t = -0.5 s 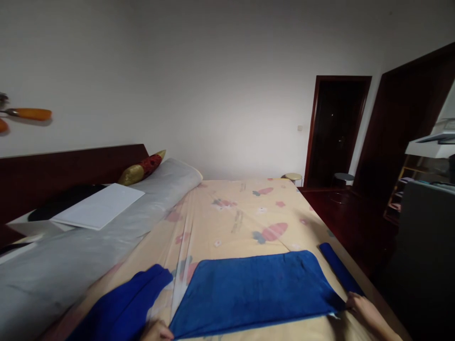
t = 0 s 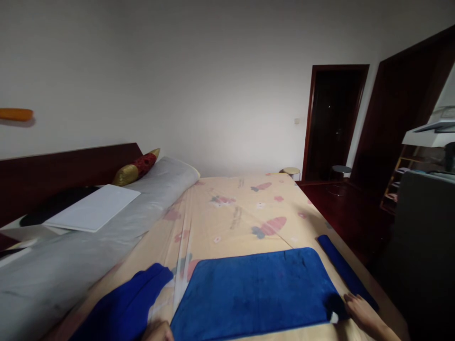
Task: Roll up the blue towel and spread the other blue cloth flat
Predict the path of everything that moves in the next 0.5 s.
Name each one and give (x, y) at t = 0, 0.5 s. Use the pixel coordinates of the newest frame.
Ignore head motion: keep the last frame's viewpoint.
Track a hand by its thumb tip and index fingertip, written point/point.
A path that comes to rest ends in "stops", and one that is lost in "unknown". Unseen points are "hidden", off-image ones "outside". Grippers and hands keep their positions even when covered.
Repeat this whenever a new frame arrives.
right hand: (349, 307)/(349, 316) (342, 297)/(337, 302)

